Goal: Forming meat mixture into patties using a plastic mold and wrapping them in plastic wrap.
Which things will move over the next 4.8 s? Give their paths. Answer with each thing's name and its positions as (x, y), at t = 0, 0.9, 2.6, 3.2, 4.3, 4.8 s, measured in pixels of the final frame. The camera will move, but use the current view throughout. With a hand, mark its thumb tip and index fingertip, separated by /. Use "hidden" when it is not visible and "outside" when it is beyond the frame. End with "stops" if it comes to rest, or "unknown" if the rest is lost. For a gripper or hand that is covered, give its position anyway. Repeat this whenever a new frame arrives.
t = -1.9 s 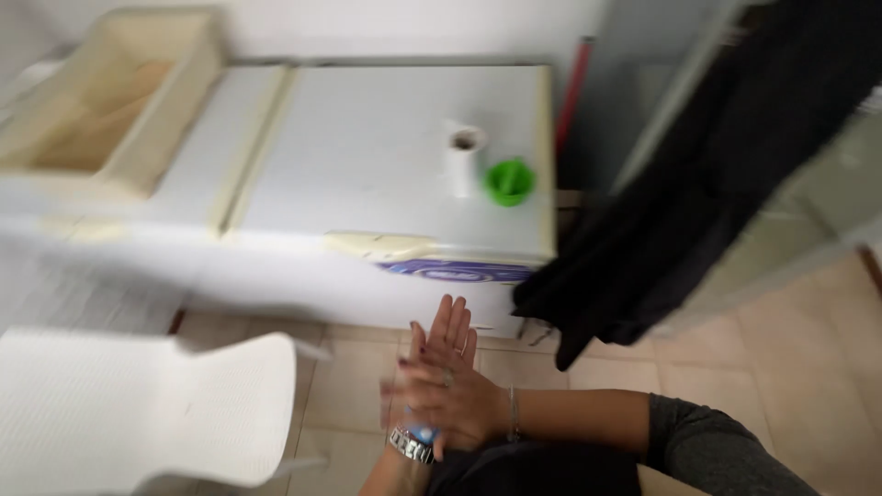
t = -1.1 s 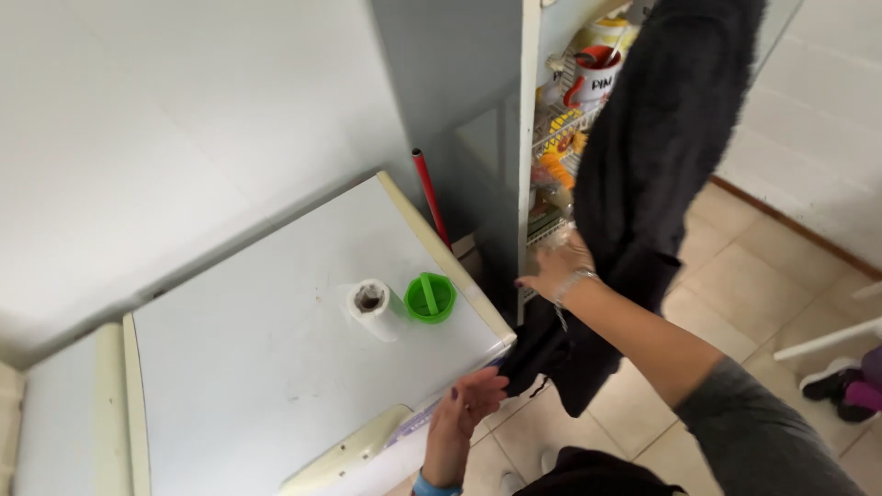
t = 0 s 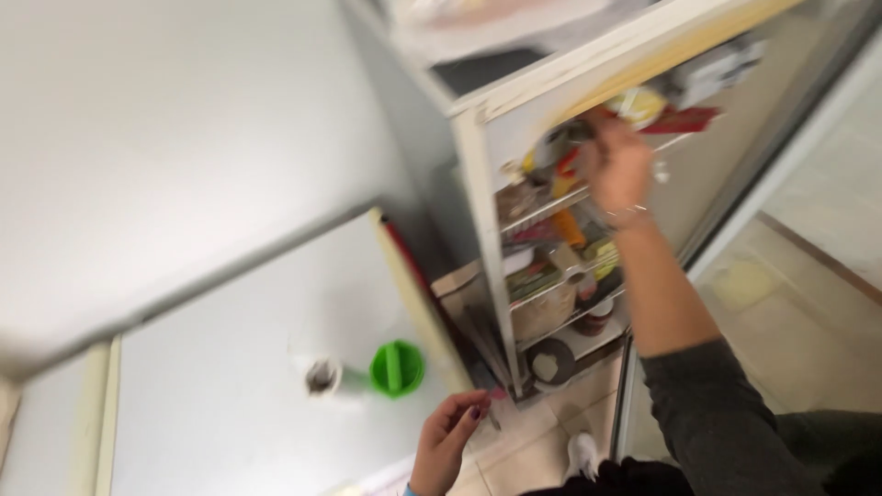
roll of plastic sheets: (331, 380) (314, 261) outside hidden hidden hidden
green mold ring: (397, 372) (387, 251) hidden outside outside outside
green mold press with handle: (395, 365) (385, 245) hidden outside outside outside
metal spoon: hidden (384, 204) hidden outside outside outside
left hand: (474, 412)/(482, 396) (357, 278)/(317, 258) outside unknown
right hand: (591, 145)/(587, 112) (386, 231)/(384, 194) unknown

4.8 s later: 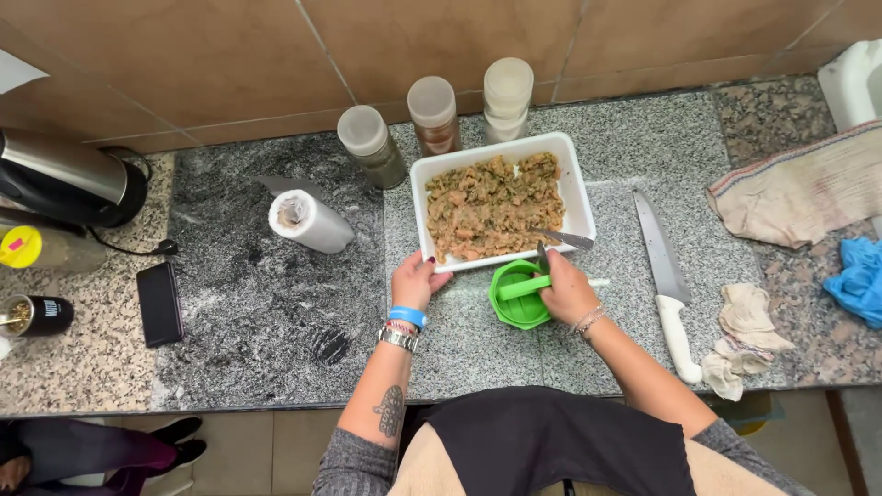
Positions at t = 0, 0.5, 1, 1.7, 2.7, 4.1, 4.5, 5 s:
roll of plastic sheets: (310, 222) (310, 222) (310, 222) (310, 222) (310, 222) (244, 274) (278, 270) (283, 265)
green mold ring: (521, 296) (521, 291) (502, 283) (522, 309) (486, 302) (287, 360) stops
green mold press with handle: (522, 289) (522, 283) (503, 275) (524, 297) (610, 289) (559, 325) stops
metal spoon: (544, 259) (543, 252) (527, 247) (546, 274) (639, 289) (441, 396) stops
white tray of meat mixture: (502, 201) (502, 200) (490, 194) (477, 216) stops
jar of green seasoning: (371, 146) (381, 131) stops
clear plastic sheet: hidden hidden hidden hidden hidden hidden (245, 323) (282, 328)
left hand: (433, 262)/(434, 249) (372, 164)/(378, 157) (408, 219)/(401, 203) (504, 294)/(475, 255) (495, 324)/(461, 272) (225, 276)/(229, 273) (178, 366)/(172, 370) (262, 319)/(169, 272)
right hand: (538, 277)/(548, 262) (535, 272)/(543, 256) (519, 267)/(533, 251) (543, 294)/(554, 275) (627, 288)/(647, 282) (247, 314)/(247, 275) (291, 314)/(283, 276) (308, 297)/(289, 274)

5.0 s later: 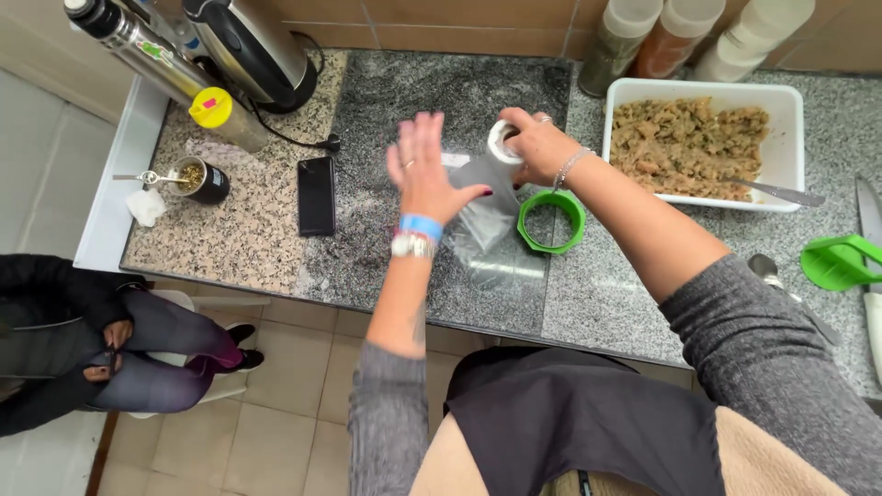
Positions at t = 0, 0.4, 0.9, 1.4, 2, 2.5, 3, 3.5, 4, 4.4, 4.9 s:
roll of plastic sheets: (506, 146) (505, 147) (507, 151) (514, 144) (503, 157) (503, 157) (503, 157) (503, 157) (503, 157) (497, 175) (477, 174)
clear plastic sheet: (482, 209) (477, 196) (471, 231) (513, 309) (514, 324) (498, 314) (518, 302) (514, 298) stops
clear plastic sheet: hidden hidden hidden hidden hidden hidden hidden hidden hidden (463, 197) (456, 241)
left hand: (487, 192)/(428, 117) (478, 199)/(448, 149) (463, 227)/(452, 230) (497, 300)/(489, 317) (506, 323)/(513, 310) (454, 328)/(442, 308) (493, 316)/(472, 282) (477, 335)/(461, 299) (498, 214)/(426, 174) (437, 187)/(436, 192) (439, 239)/(433, 245)
right hand: (519, 186)/(507, 157) (526, 184)/(507, 160) (527, 183)/(512, 156) (513, 176)/(518, 147) (525, 332)/(489, 281) (511, 305)/(507, 270) (520, 318)/(513, 306) (527, 275)/(529, 268) (515, 228)/(519, 191) (490, 197)/(478, 151) (479, 198)/(471, 143)

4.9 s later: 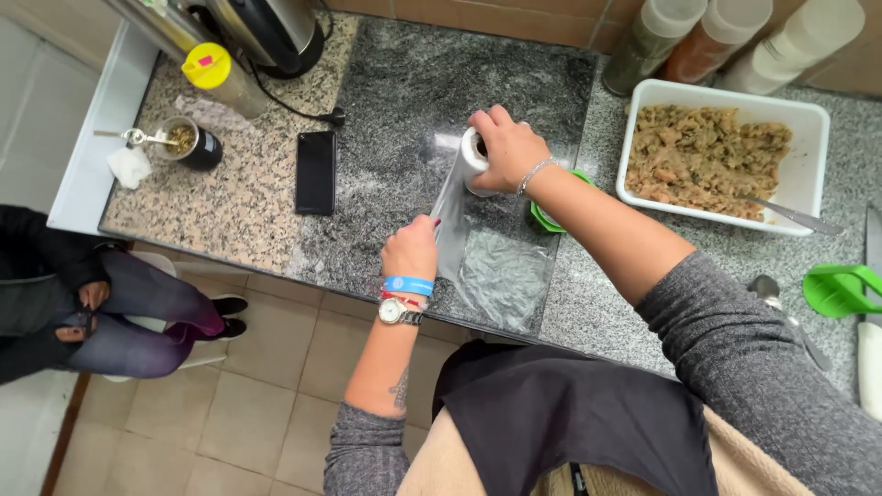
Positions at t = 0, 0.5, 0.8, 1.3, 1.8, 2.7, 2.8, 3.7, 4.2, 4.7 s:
roll of plastic sheets: (477, 157) (487, 163) (510, 148) (506, 146) (506, 146) (504, 161) stops
clear plastic sheet: (449, 227) (454, 226) (414, 309) (509, 303) (508, 325) (508, 325) (508, 325) (508, 325) (508, 325) hidden
clear plastic sheet: hidden hidden hidden hidden hidden (432, 193) (464, 216) (484, 289) (531, 289) (506, 284)
left hand: (433, 222)/(427, 227) (430, 227)/(428, 235) (397, 309)/(396, 315) (482, 303)/(474, 288) (489, 196)/(451, 135) (384, 177)/(399, 176) (427, 207)/(436, 219) (415, 290)/(432, 280) (475, 322)/(476, 318) (509, 317)/(524, 299)
right hand: (477, 182)/(473, 123) (482, 186)/(478, 136) (501, 172)/(500, 109) (508, 282)/(506, 271) (517, 231)/(532, 192) (495, 203)/(506, 166) (495, 199)/(505, 166) (549, 287)/(534, 251) (556, 221)/(559, 220) (499, 234)/(507, 226)

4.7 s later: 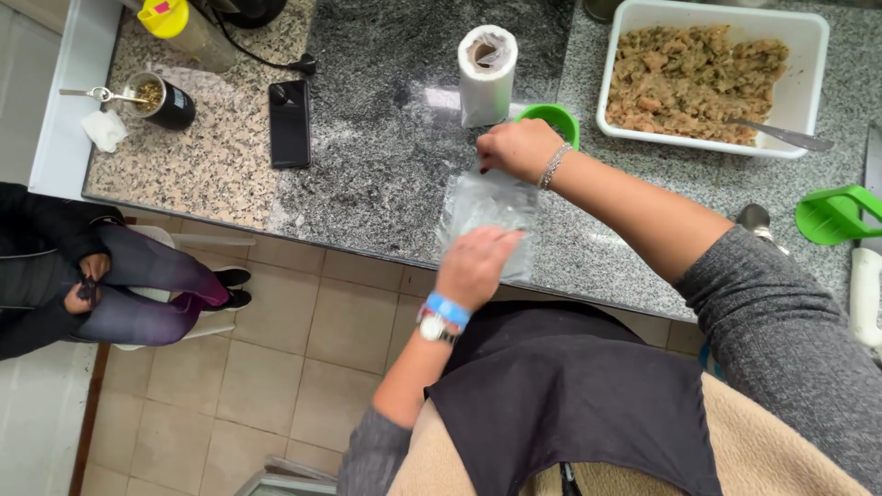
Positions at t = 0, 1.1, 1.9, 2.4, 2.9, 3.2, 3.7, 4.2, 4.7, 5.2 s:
roll of plastic sheets: (487, 74) (487, 74) (478, 88) (497, 75) (496, 73) (513, 58) stops
metal fork: (783, 134) (783, 134) (783, 134) (783, 134) (783, 134) (783, 134) (783, 134) (783, 134) (783, 134) (754, 140)
clear plastic sheet: (492, 218) (501, 237) (506, 242) stops
clear plastic sheet: hidden hidden hidden (407, 111) (457, 247) (522, 209) (641, 258) (685, 246) (691, 228) (642, 220)
left hand: (495, 250)/(509, 229) (457, 204)/(450, 136) (462, 113)/(433, 66) (334, 112)/(345, 106) (420, 207)/(434, 216) (478, 201)/(493, 197) (606, 240)/(604, 217) (663, 254)/(676, 206) (668, 269)/(677, 185) (655, 142)/(639, 63)
right hand: (483, 166)/(492, 158) (511, 173)/(508, 177) (501, 162)/(498, 127) (487, 131)/(502, 83) (488, 117)/(502, 68) (559, 199)/(571, 130) (692, 232)/(688, 237) (725, 217)/(748, 209) (722, 253)/(749, 212) (802, 130)/(820, 135)

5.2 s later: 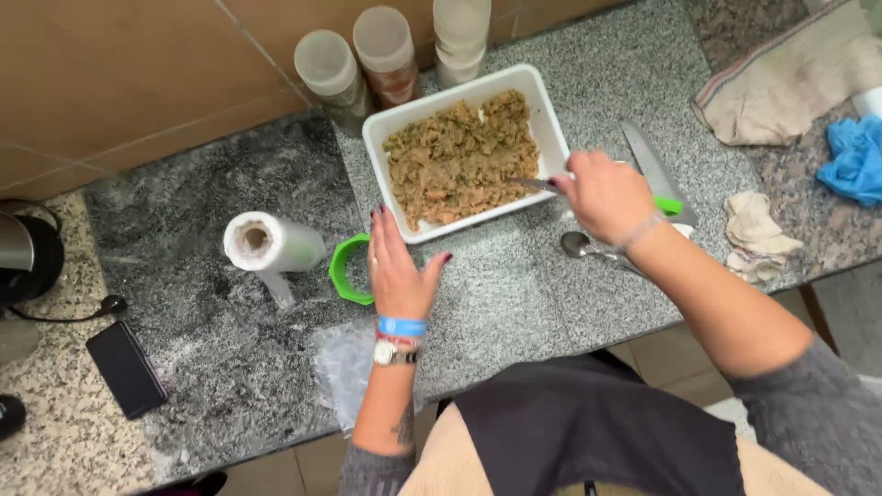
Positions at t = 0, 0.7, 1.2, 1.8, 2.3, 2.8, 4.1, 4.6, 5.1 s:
metal fork: (537, 183) (427, 187) (444, 196) (506, 201) (526, 195) (536, 232) (539, 176) (547, 191) (569, 218)
left hand: (447, 250)/(385, 205) (438, 244)/(366, 204) (436, 245)/(365, 200) (440, 244)/(367, 206) (438, 243)/(366, 203) (435, 245)/(360, 208) stops
right hand: (553, 181)/(572, 174) (449, 204)/(448, 191) (474, 211)/(469, 194) (532, 234)/(517, 204) (562, 237)/(552, 224) (564, 266)/(563, 264) (565, 222)/(552, 197) (583, 236)/(567, 213) (612, 264)/(599, 239)

